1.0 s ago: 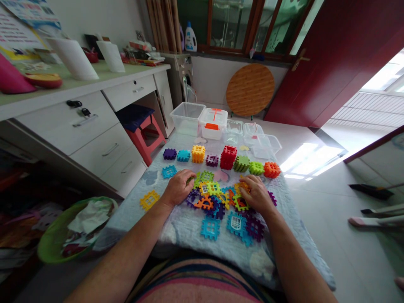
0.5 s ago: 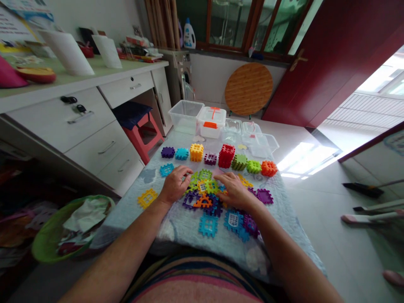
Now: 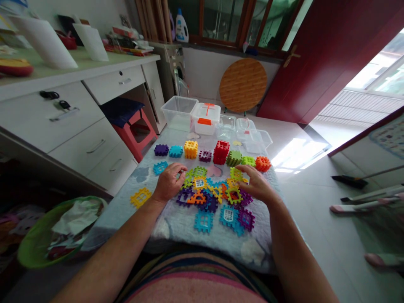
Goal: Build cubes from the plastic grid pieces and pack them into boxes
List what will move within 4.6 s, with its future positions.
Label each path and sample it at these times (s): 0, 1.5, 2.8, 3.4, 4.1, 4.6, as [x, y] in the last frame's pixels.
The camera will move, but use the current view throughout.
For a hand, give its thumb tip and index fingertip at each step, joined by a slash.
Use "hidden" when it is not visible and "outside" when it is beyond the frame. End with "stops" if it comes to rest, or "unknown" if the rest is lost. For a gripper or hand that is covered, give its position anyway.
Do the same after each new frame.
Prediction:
lime green square piece: [235, 194] [250, 160] stops
right hand: [239, 181]/[234, 169] [258, 167]/[253, 155] [247, 178]/[244, 172] [239, 187]/[234, 178] [245, 183]/[239, 181] [246, 194]/[241, 190]

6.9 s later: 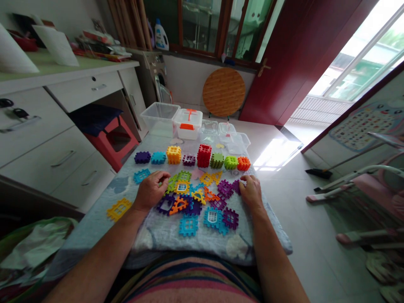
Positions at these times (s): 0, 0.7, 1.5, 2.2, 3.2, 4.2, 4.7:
solid purple square piece: [237, 186] [239, 184] [241, 181] [237, 184] [230, 180] stops
purple lattice square piece: [225, 189] [229, 180] [228, 182] [229, 180] hidden hidden hidden
left hand: [168, 178]/[170, 178] [167, 178]/[170, 178] [167, 178]/[170, 178] [168, 178]/[170, 178] [232, 212]/[231, 204] [229, 200]/[228, 199] [208, 187]/[210, 184]
right hand: [241, 182]/[239, 180] [229, 180]/[230, 171] [234, 184]/[238, 180] [235, 186]/[235, 182] [226, 183]/[225, 177] [227, 183]/[225, 175] [228, 185]/[229, 171]

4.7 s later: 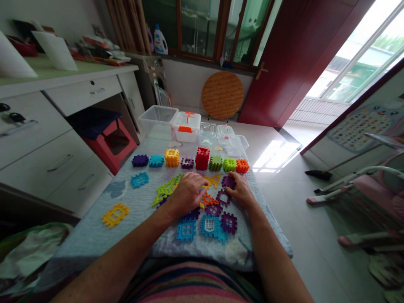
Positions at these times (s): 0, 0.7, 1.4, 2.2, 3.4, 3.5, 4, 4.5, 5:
solid purple square piece: [229, 182] [200, 187] [194, 190] [194, 190] [190, 160] stops
left hand: [206, 190]/[207, 187] [199, 201]/[202, 180] [190, 199]/[194, 185] [191, 196]/[195, 183] [186, 168]/[188, 159] [187, 170]/[189, 159] [186, 169]/[187, 162] [184, 178]/[184, 167] [182, 214]/[184, 196]
right hand: [227, 188]/[227, 174] [201, 196]/[199, 173] [197, 199]/[193, 176] [199, 196]/[195, 172] [227, 179]/[227, 168] [227, 179]/[227, 168] [227, 180]/[227, 169] [230, 184]/[229, 185] [226, 193]/[222, 191]

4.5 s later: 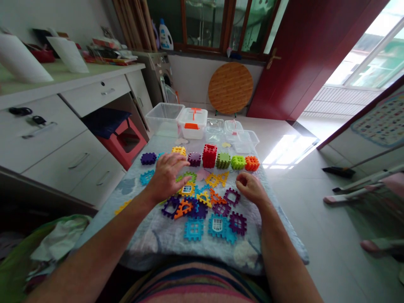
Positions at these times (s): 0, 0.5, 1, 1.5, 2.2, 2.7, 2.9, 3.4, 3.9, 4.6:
purple open frame piece: [232, 196] [231, 195] [228, 187] [228, 189] [229, 193] [229, 193] [229, 193] [229, 193] [229, 191] [240, 204]
purple window square piece: [238, 223] [238, 223] [238, 223] [238, 223] [238, 221] [228, 213] [229, 205] [239, 205] [237, 204] [241, 206]
blue piece with white window: [217, 225] [217, 225] [217, 225] [217, 225] [217, 225] [208, 216] stops
left hand: [190, 176]/[190, 165] [189, 213]/[191, 194] [187, 206]/[189, 195] [182, 196]/[183, 193] [182, 196]/[183, 194] [182, 196]/[183, 193] [181, 196]/[182, 193] stops
right hand: [238, 183]/[237, 184] [234, 192]/[230, 189] [232, 186]/[228, 182] [222, 185]/[214, 180] [232, 231]/[228, 200] [222, 218]/[218, 205] [225, 209]/[222, 197] [237, 197]/[236, 189] [234, 187]/[234, 184] [249, 209]/[242, 197]

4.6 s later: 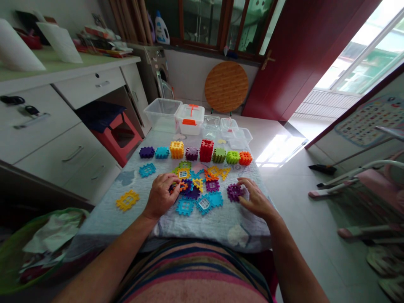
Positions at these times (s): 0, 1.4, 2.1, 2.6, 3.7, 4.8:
purple open frame piece: [235, 192] [211, 184] [209, 181] [192, 153] [194, 152] [191, 150]
left hand: [179, 184]/[181, 183] [188, 189]/[188, 179] [208, 189]/[208, 178] [191, 162]/[193, 152] [191, 159]/[193, 153] [178, 173]/[182, 169]
right hand: [242, 198]/[236, 187] [211, 190]/[207, 171] [232, 169]/[230, 165] [233, 169]/[232, 167] [233, 170]/[231, 167] [216, 183]/[215, 183]

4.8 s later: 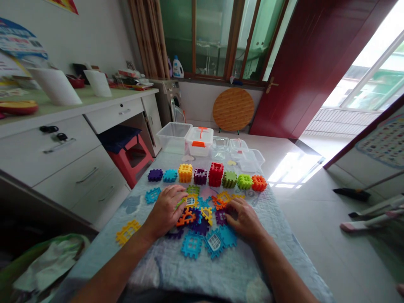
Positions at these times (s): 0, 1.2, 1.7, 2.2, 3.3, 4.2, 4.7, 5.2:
purple grid square piece: [222, 217] [230, 202] [225, 203] [222, 201] [200, 170] stops
small blue frame piece: hidden hidden [192, 214] [191, 212] [191, 212] [191, 212] [192, 212] [206, 220]
left hand: [186, 201]/[190, 197] [194, 230]/[197, 207] [187, 213]/[193, 203] [177, 200]/[182, 196] [195, 178]/[199, 168] [202, 179]/[204, 166] [184, 224]/[195, 203] [192, 205]/[198, 199]
right hand: [228, 214]/[226, 213] [237, 206]/[233, 203] [227, 211]/[227, 198] [225, 211]/[224, 196] [231, 209]/[233, 188] [232, 210]/[232, 191] [229, 211]/[225, 196] [216, 217]/[210, 205]

